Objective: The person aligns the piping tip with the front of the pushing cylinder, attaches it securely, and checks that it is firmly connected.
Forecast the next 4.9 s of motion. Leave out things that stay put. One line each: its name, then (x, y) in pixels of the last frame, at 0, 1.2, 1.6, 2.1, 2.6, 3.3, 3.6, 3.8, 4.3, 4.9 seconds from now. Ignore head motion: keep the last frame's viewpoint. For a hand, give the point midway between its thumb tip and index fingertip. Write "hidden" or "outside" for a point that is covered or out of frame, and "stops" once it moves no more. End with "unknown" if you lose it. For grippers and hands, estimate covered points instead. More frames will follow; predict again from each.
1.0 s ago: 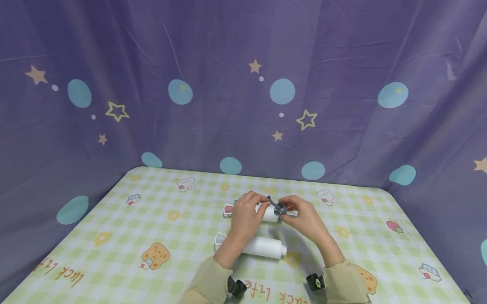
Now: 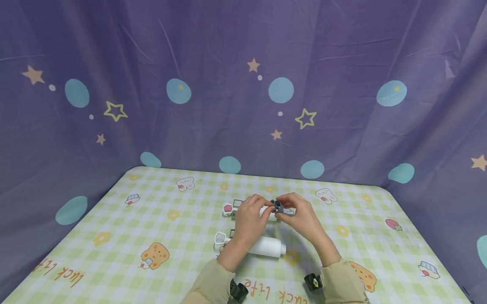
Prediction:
white pushing cylinder with plunger: (256, 246) (256, 246) (256, 246) (256, 246) (256, 246) (256, 245) (254, 243) (252, 238) (251, 224) (250, 217)
gray screw-on collar: (278, 206) (276, 207) (276, 207) (283, 215) (287, 225) (289, 232) (288, 231) (287, 230) (284, 223) (283, 216)
slender gray piping tip: (275, 204) hidden hidden (293, 218) hidden hidden hidden hidden hidden (292, 219)
left hand: (268, 206) (269, 208) (270, 209) (266, 216) (265, 233) (262, 247) (260, 243) (259, 238) (258, 222) (257, 217)
right hand: (270, 208) (268, 208) (269, 209) (276, 215) (281, 224) (282, 232) (281, 231) (280, 230) (277, 224) (274, 216)

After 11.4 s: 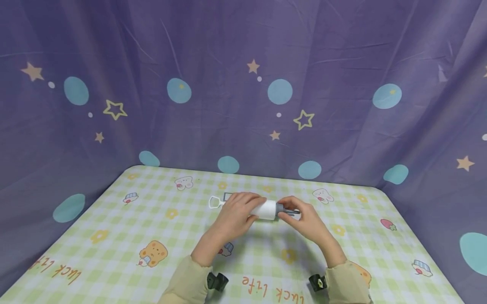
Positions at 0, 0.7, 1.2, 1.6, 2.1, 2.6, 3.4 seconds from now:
white pushing cylinder with plunger: (249, 207) (249, 207) (250, 207) (251, 207) (252, 213) (253, 224) (251, 230)
gray screw-on collar: (279, 209) (279, 210) (279, 209) (281, 210) (281, 213) (282, 226) (280, 232)
slender gray piping tip: (291, 212) (291, 212) (292, 212) (293, 212) (292, 216) (292, 228) (289, 232)
right hand: (272, 209) (273, 212) (273, 209) (274, 209) (273, 214) (273, 227) (272, 232)

